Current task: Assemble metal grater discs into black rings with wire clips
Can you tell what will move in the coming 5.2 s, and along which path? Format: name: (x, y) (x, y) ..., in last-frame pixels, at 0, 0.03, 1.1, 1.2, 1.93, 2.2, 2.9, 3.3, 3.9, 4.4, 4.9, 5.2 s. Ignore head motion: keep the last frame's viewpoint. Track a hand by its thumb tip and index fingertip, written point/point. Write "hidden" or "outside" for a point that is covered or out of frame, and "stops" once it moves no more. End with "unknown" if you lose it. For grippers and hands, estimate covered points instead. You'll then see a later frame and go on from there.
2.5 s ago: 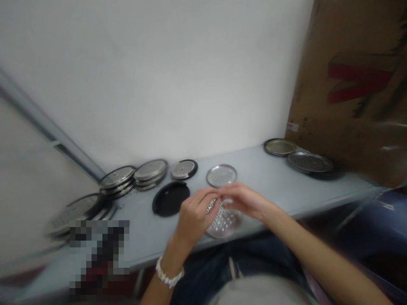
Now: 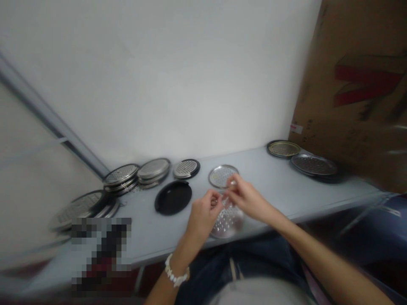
perforated steel grater disc: (225, 218) (225, 218) (225, 218) (225, 218) (225, 218) (225, 218) (225, 218) (225, 218) (225, 218) (225, 218) (224, 205) (225, 177)
small wire clip: (224, 197) (224, 197) (222, 193) (223, 193) (223, 196) (222, 195) (223, 195) (224, 195) (222, 194) (235, 181) (241, 176) hidden
left hand: (222, 199)/(222, 202) (223, 200)/(223, 202) (220, 197)/(221, 197) (222, 197)/(221, 196) (224, 199)/(222, 203) (220, 197)/(219, 203) (221, 198)/(220, 201) (221, 201)/(221, 204) (219, 197)/(219, 201) (218, 200)/(219, 188) (228, 226)/(227, 227) (211, 170)/(208, 177)
right hand: (227, 193)/(226, 189) (227, 193)/(225, 188) (229, 194)/(225, 197) (229, 191)/(226, 196) (224, 196)/(226, 200) (227, 197)/(225, 202) (228, 197)/(226, 201) (228, 197)/(227, 201) (227, 198)/(226, 202) (236, 182)/(239, 187) (240, 173)/(242, 176) (242, 167)/(242, 170)

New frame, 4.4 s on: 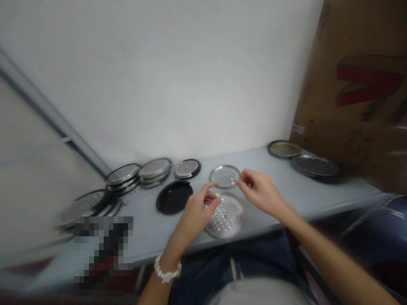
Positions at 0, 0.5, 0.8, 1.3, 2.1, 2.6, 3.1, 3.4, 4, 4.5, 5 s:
perforated steel grater disc: (225, 215) (226, 204) (225, 177) (225, 172) (225, 172) (226, 171) (225, 171) (225, 171) (226, 171) stops
left hand: (220, 200)/(220, 188) (229, 225)/(228, 226) (212, 170)/(209, 176) (212, 167)/(211, 169) (212, 171)/(213, 171) (214, 170)/(213, 173) (215, 171)/(213, 173) (214, 170)/(212, 172) (216, 171)/(214, 174) (217, 173)/(216, 171) (225, 174)/(219, 167)
right hand: (237, 182)/(240, 187) (242, 174)/(243, 176) (243, 167)/(243, 170) (237, 160)/(241, 164) (236, 162)/(241, 167) (233, 162)/(239, 166) (232, 163)/(238, 167) (232, 163)/(238, 166) (232, 164)/(238, 168) stops

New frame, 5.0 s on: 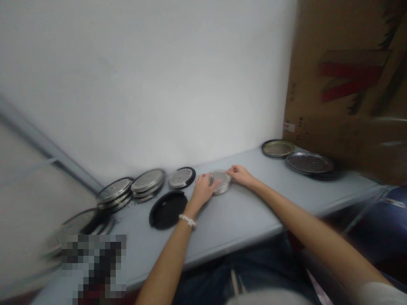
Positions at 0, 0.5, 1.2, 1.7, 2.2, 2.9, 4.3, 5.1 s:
perforated steel grater disc: (219, 181) (217, 183) (217, 184) (216, 184) (215, 184) (212, 183) (210, 225) hidden
round black plastic holder: (169, 209) (169, 209) (169, 209) (169, 209) (170, 213) (194, 189) (208, 221) (198, 213)
left hand: (219, 181)/(213, 174) (226, 197)/(219, 178) (225, 198)/(218, 176) (207, 181)/(203, 172) (166, 200)/(165, 199) (183, 185)/(183, 181) (196, 210)/(196, 200) (188, 213)/(183, 202)
right hand: (225, 172)/(230, 175) (224, 175)/(228, 178) (228, 174)/(232, 174) (229, 174)/(231, 176) (228, 172)/(230, 177) (226, 174)/(228, 178) (225, 203)/(232, 206) (227, 217)/(229, 218)

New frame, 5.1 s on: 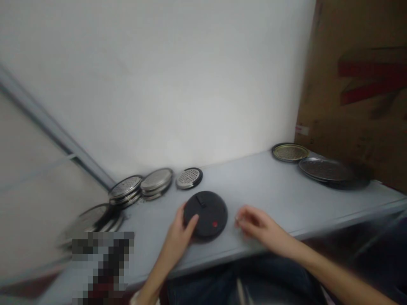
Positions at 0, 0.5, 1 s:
small wire clip: (237, 223) (229, 228) (236, 221)
left hand: (196, 214)/(190, 202) (191, 211)/(195, 200) (200, 208)/(204, 204)
right hand: (236, 221)/(238, 223) (226, 231)/(226, 236) (235, 221)/(235, 229)

